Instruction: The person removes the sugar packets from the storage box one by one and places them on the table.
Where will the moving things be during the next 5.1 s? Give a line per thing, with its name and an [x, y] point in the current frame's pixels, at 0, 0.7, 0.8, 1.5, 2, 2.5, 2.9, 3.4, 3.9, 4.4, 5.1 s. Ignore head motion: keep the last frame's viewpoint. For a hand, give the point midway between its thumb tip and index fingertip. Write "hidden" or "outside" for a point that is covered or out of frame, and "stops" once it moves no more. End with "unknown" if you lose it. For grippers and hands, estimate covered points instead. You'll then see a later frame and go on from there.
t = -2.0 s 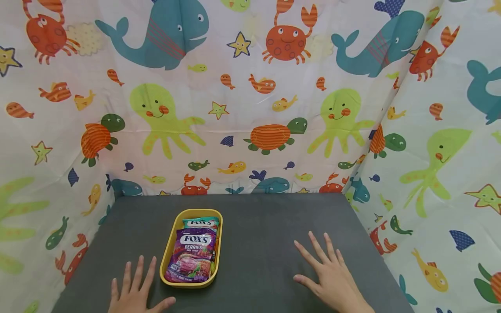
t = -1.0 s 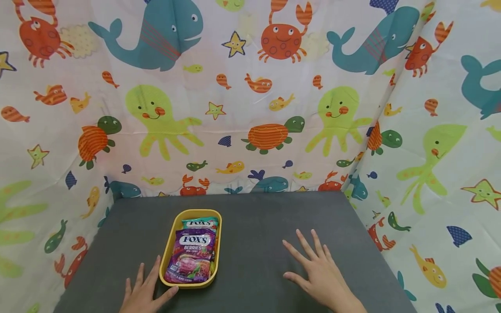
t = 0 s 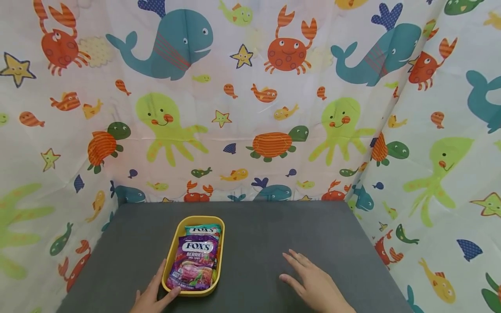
right hand: [283, 264] [272, 259] [271, 259] [263, 256] [255, 252] [247, 252] [239, 252] [233, 250] [221, 247] [207, 249] [201, 257]

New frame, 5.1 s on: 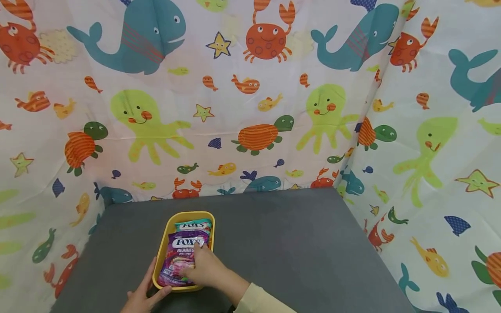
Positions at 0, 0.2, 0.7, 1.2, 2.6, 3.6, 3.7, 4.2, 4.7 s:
purple Fox's Berries candy packet: [182, 258] [182, 258] [181, 258] [180, 258] [182, 254] [194, 247] [197, 245] [209, 235] [221, 228]
right hand: [189, 255] [188, 253] [192, 249] [193, 246] [193, 246] [212, 236] [214, 234] [225, 225] [238, 219]

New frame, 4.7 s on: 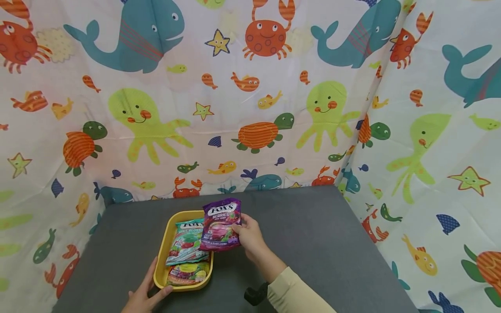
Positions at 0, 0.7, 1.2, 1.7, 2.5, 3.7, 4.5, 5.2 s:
purple Fox's Berries candy packet: [221, 225] [240, 224] [243, 227] [244, 232] [246, 233] stops
right hand: [237, 216] [255, 216] [257, 220] [258, 225] [265, 226] [230, 224] [206, 235] [196, 240]

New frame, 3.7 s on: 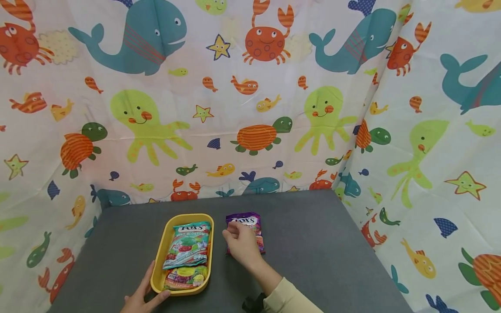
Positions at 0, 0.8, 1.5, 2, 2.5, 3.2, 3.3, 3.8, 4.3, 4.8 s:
right hand: [228, 225] [204, 236] [194, 240] [191, 240] [193, 241] [198, 238] [199, 237] [198, 240] stops

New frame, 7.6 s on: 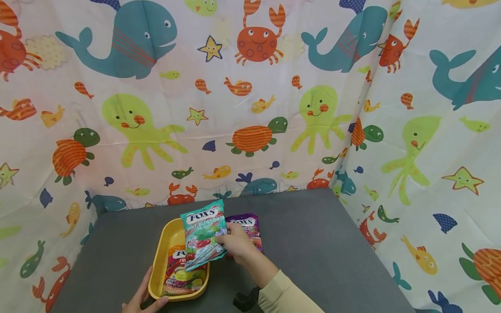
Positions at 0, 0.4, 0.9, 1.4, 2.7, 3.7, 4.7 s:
teal Fox's Mint Blossom candy packet: [204, 234] [216, 227] [237, 219] [255, 216] [278, 226] stops
right hand: [217, 231] [229, 223] [249, 216] [266, 214] [288, 223] [293, 224] [271, 221]

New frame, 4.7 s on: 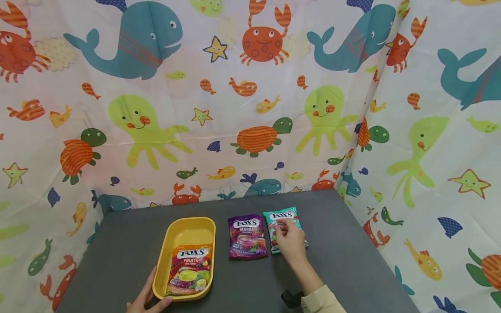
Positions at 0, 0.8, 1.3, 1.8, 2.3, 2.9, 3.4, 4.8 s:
right hand: [276, 222] [248, 230] [223, 243] [204, 252] [186, 254] [190, 257] [199, 247] [194, 253]

